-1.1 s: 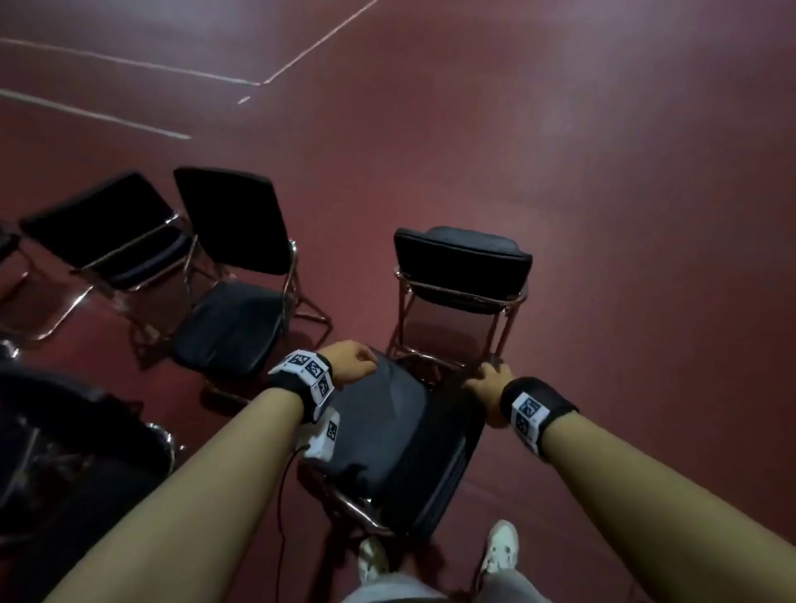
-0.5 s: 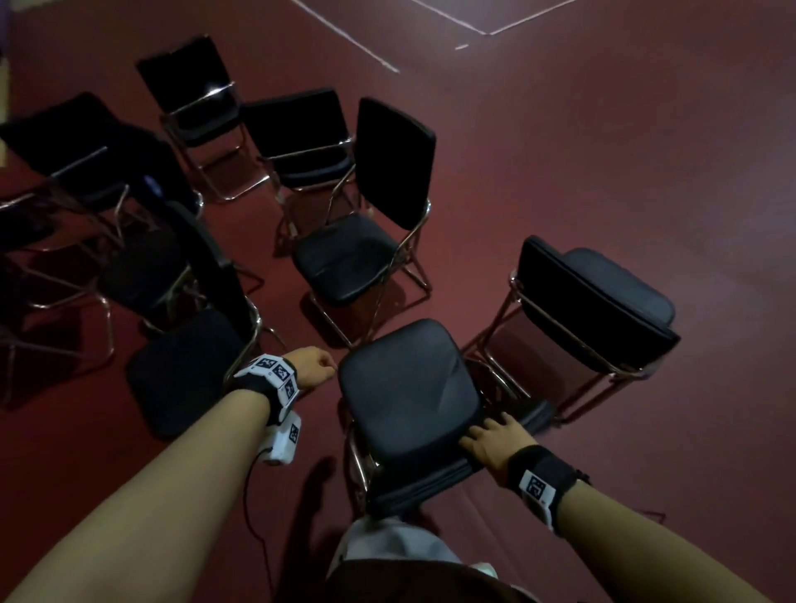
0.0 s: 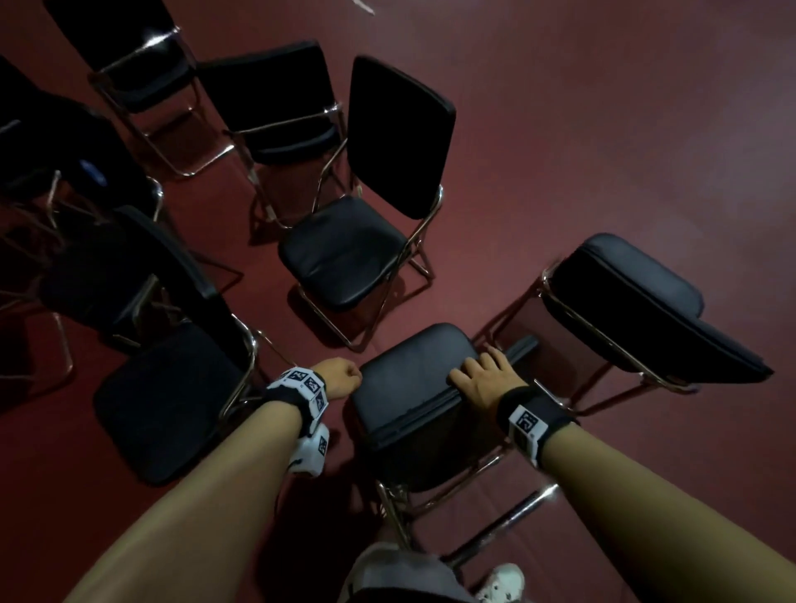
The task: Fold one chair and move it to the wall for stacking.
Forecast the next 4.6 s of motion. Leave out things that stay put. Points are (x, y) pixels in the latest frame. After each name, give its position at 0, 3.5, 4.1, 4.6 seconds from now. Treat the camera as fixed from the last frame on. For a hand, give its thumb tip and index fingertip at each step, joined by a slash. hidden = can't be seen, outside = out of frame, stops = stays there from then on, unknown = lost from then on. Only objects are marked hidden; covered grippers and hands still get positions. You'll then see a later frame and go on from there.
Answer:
black padded folding chair: (429, 416) (446, 428) (452, 424) (483, 446)
left hand: (356, 378)/(357, 380) (393, 426)/(390, 438) (434, 403)/(404, 428) (452, 411)/(412, 465)
right hand: (471, 391)/(455, 372) (460, 399)/(455, 367) (506, 394)/(509, 360) (548, 383)/(566, 410)

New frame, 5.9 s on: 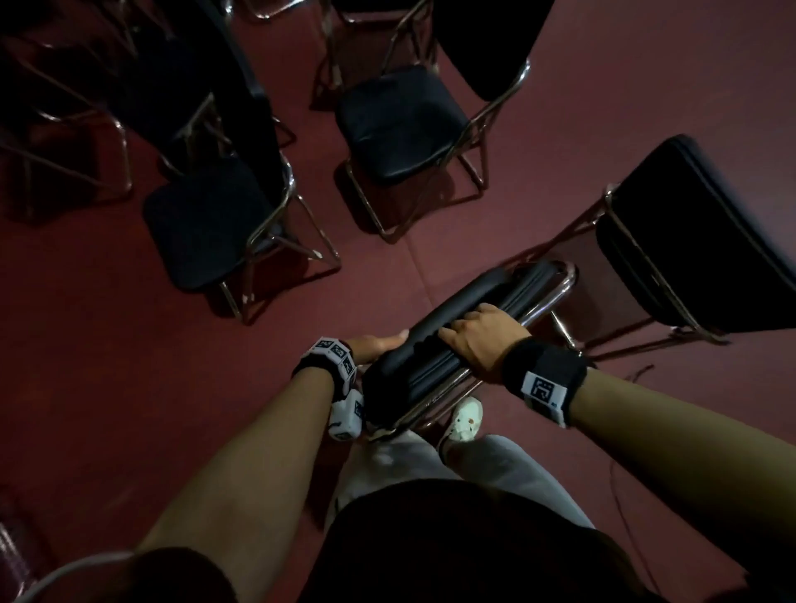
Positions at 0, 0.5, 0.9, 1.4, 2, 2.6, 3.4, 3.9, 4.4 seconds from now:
black padded folding chair: (454, 348) (404, 416) (258, 505) outside outside outside outside outside outside
left hand: (415, 334)/(398, 362) (368, 508)/(361, 428) (265, 570)/(254, 483) outside outside outside outside outside outside
right hand: (458, 350)/(445, 338) (416, 409)/(404, 386) (310, 492)/(268, 454) (58, 564)/(15, 541) outside outside outside outside outside

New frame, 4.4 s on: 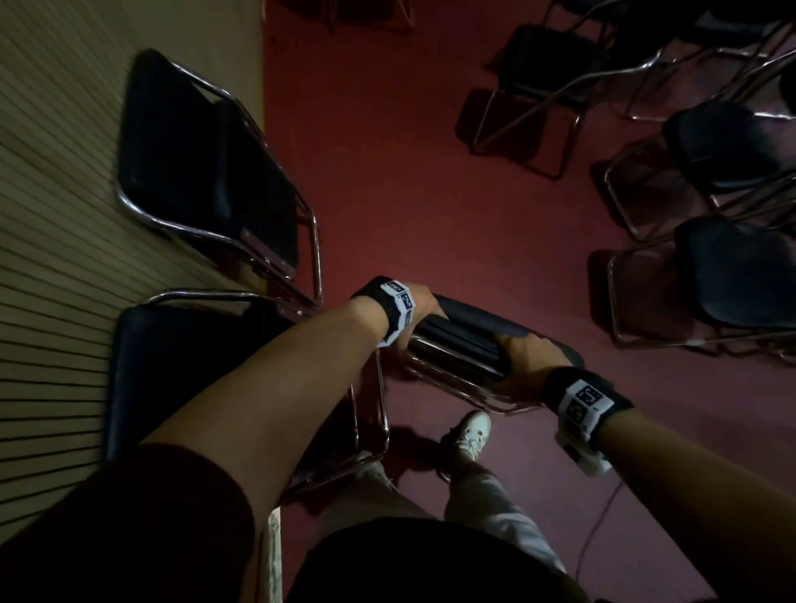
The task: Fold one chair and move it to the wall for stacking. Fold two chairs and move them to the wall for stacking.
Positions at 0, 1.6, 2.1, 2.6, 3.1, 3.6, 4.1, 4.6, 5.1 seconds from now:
black padded folding chair: (466, 346) (322, 388) (274, 411) (266, 408) (262, 401) (277, 384) (277, 384) (277, 384) hidden
left hand: (407, 351)/(443, 329) (274, 337)/(243, 329) (220, 360)/(184, 350) (207, 359)/(175, 350) (195, 344)/(173, 313) (350, 333)/(351, 332) (683, 395)/(675, 398) outside outside
right hand: (484, 385)/(491, 348) (345, 368)/(361, 350) (286, 379)/(295, 369) (265, 384)/(278, 368) (266, 383)/(281, 354) (386, 362)/(397, 359) (721, 459)/(714, 463) outside outside

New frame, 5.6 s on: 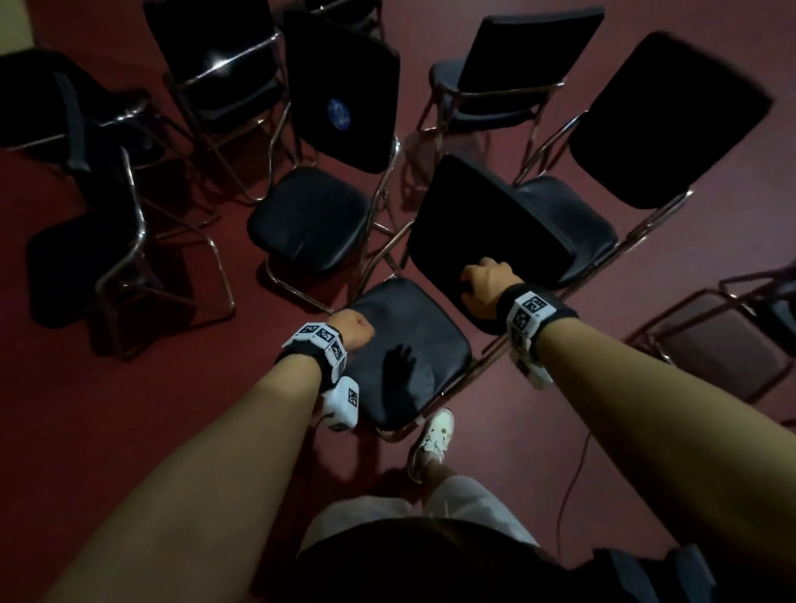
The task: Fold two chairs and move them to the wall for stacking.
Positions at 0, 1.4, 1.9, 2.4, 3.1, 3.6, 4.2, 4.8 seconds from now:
black padded folding chair: (442, 305) (418, 331) (419, 336) (425, 331) (436, 329) (437, 323) (433, 333) (424, 349)
left hand: (371, 332)/(372, 340) (347, 324)/(350, 329) (347, 344)/(345, 366) (352, 366)/(351, 379) (360, 369)/(359, 383) (358, 362)/(356, 386) (358, 349)/(350, 373) (359, 348)/(350, 373)
right hand: (463, 296)/(464, 279) (440, 222)/(454, 212) (411, 240)/(423, 230) (397, 247)/(410, 240) (400, 238)/(416, 230) (405, 235)/(424, 224) (417, 233)/(425, 218) (406, 256)/(428, 214)

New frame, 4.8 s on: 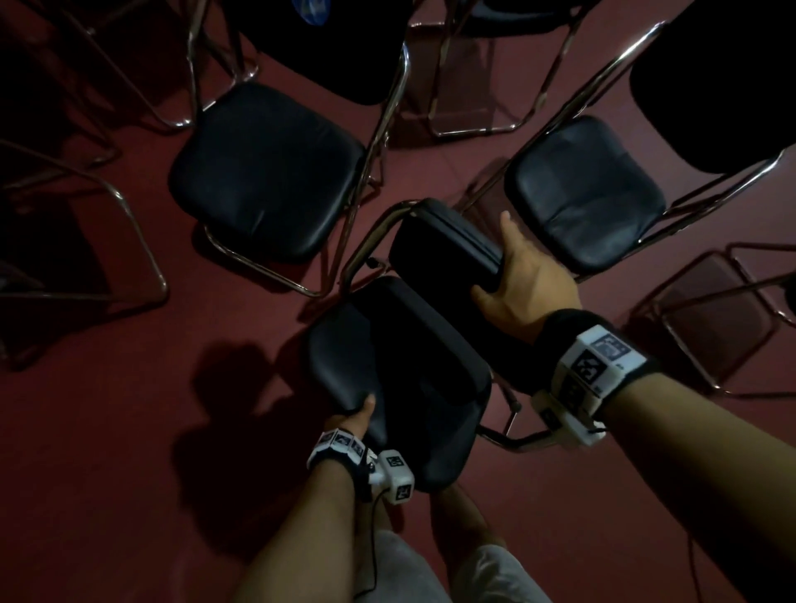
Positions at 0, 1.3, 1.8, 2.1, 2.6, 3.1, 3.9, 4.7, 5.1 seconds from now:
black padded folding chair: (429, 342) (553, 245) (543, 253) (542, 246) (528, 217) (562, 225) (553, 306) outside outside
left hand: (377, 396)/(362, 422) (503, 236)/(508, 289) (513, 227)/(484, 272) (465, 200)/(453, 223) (491, 183)/(531, 122) (517, 209)/(538, 150) (491, 331)/(487, 280) outside outside
right hand: (474, 289)/(509, 215) (568, 215)/(586, 135) (572, 209)/(581, 167) (565, 217)/(577, 173) (546, 230)/(563, 184) (607, 256)/(606, 174) (615, 313)/(570, 267) outside outside

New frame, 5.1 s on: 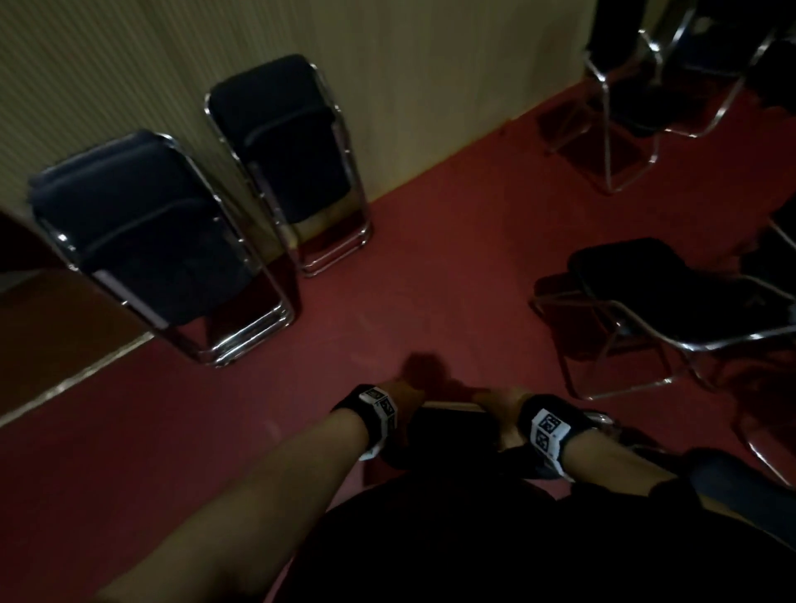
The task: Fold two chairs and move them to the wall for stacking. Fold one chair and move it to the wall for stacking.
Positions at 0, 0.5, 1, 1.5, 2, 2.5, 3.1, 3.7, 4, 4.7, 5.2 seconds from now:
black padded folding chair: (450, 433) (411, 395) (321, 398) (236, 355) (168, 263) (124, 264) (55, 265) (62, 212) (67, 208) (55, 207) (48, 225)
left hand: (407, 440)/(418, 399) (370, 423)/(376, 388) (293, 415)/(299, 392) (217, 384)/(229, 357) (152, 307)/(165, 285) (105, 307)/(122, 286) (46, 296)/(57, 269) (33, 254)/(26, 230) (54, 258)/(48, 247) (27, 281)/(32, 272) outside
right hand: (488, 448)/(477, 419) (452, 398)/(437, 376) (365, 384)/(357, 367) (286, 349)/(279, 334) (224, 268)/(215, 263) (181, 270)/(171, 266) (119, 268)/(112, 262) (94, 209)/(93, 198) (99, 207)/(95, 199) (94, 214)/(69, 192) outside

